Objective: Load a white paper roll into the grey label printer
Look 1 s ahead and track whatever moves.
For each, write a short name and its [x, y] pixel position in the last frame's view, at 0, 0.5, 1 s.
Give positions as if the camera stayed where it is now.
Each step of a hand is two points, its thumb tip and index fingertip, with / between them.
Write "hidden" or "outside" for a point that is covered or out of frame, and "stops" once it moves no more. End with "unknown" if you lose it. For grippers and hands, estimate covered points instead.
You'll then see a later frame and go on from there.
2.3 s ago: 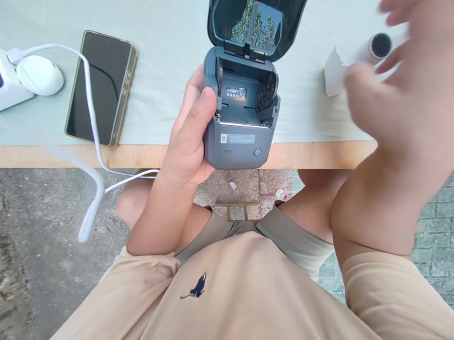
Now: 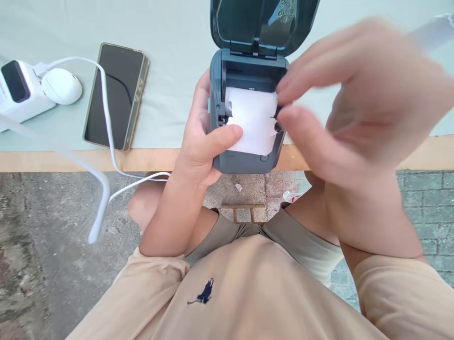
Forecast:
white paper roll with wide black core: [251, 115] [255, 131] [249, 156]
left hand: [243, 120]/[230, 60] [258, 134]/[222, 45] unknown
right hand: [279, 121]/[282, 97] [296, 113]/[285, 89] [268, 120]/[254, 73]

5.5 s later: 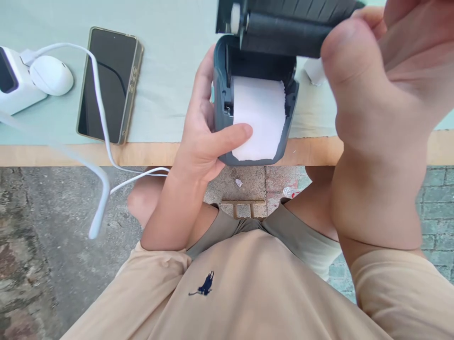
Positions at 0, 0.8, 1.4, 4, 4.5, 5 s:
white paper roll with wide black core: [314, 72] [314, 72] [314, 72] [314, 72] [314, 72] outside
white paper roll with narrow core: [258, 111] [261, 130] [255, 158] hidden [416, 20] [416, 20]
left hand: [253, 122]/[234, 40] [256, 142]/[222, 18] [228, 84]/[237, 53] [195, 76]/[230, 47] [202, 70]/[240, 40] [201, 73]/[236, 40]
right hand: [335, 37]/outside [298, 104]/[279, 79] unknown

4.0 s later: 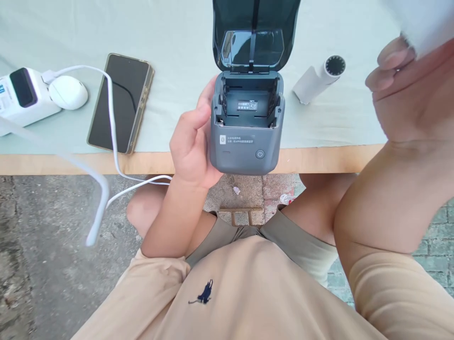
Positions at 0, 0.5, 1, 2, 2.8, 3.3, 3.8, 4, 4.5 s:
grey label printer: [246, 118] [254, 114] [252, 114] [250, 107] [257, 111] [257, 118] [256, 117] [254, 116] [260, 115]
white paper roll with wide black core: [319, 79] [319, 79] [339, 46] [245, 116] [258, 132] [254, 158] [252, 150] [250, 152] [261, 123]
left hand: [203, 98]/[232, 77] [209, 94]/[240, 72] [208, 96]/[236, 71] [227, 104]/[235, 71] [251, 131]/[240, 81] [247, 119]/[243, 85] [213, 90]/[248, 90] [213, 93]/[237, 90] [220, 91]/[249, 79]

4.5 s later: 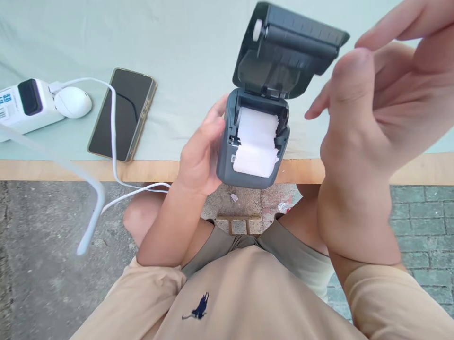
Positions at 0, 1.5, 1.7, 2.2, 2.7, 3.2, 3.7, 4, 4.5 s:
grey label printer: [255, 130] [244, 126] [245, 127] [250, 129] [247, 132] [250, 129] [246, 122] [246, 120] [253, 123]
white paper roll with wide black core: [257, 137] [294, 112] stops
white paper roll with narrow core: [361, 82] [361, 82] [347, 85] [386, 76] [273, 106] [274, 105] [244, 128] [250, 130] [258, 143]
left hand: [218, 109]/[245, 98] [226, 116]/[228, 87] [227, 116]/[234, 81] [228, 110]/[242, 89] [245, 131]/[233, 96] [241, 126]/[234, 91] [230, 119]/[227, 86] [243, 133]/[224, 88] [254, 150]/[232, 88]
right hand: [334, 107]/[325, 52] [337, 97]/[370, 40] [333, 109]/[353, 63] [388, 70]/[378, 42] [271, 117]/[271, 95] [273, 117]/[270, 102] [251, 153]/[244, 147] [262, 143]/[265, 110] [311, 94]/[331, 9]

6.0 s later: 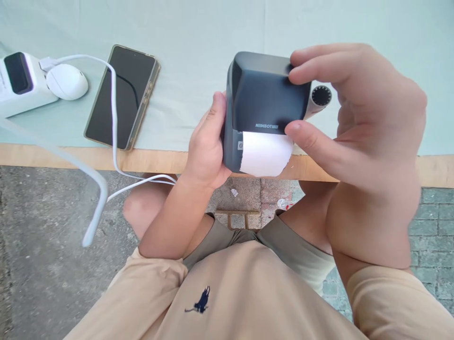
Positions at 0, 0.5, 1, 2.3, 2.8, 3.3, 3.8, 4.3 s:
grey label printer: [266, 111] [268, 113] [272, 118] [271, 116] [266, 110] [268, 113] [266, 116] [271, 114]
white paper roll with wide black core: [318, 100] [318, 100] [318, 100] [318, 100] [329, 94] [312, 94] hidden [277, 120]
white paper roll with narrow core: [265, 153] [260, 158] [274, 131] [397, 65] stops
left hand: [218, 90]/[266, 84] [218, 93]/[255, 101] [251, 103]/[274, 81] [247, 94]/[276, 86] [233, 89]/[268, 86] [249, 94]/[260, 80] [250, 95]/[257, 80] [264, 136]/[258, 87]
right hand: [298, 125]/[291, 81] [299, 140]/[305, 82] [293, 121]/[288, 97] [352, 99]/[399, 38] [314, 113]/[337, 52] unknown

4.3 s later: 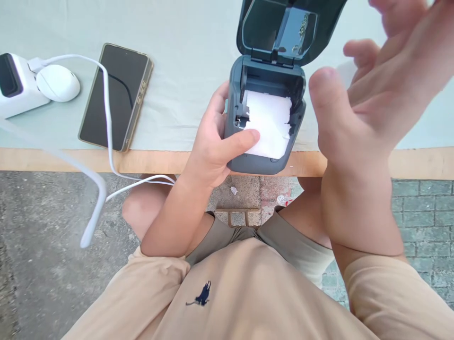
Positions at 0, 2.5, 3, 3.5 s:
grey label printer: [265, 111] [285, 117] [281, 107] [278, 112]
white paper roll with wide black core: hidden hidden [295, 129] [282, 157]

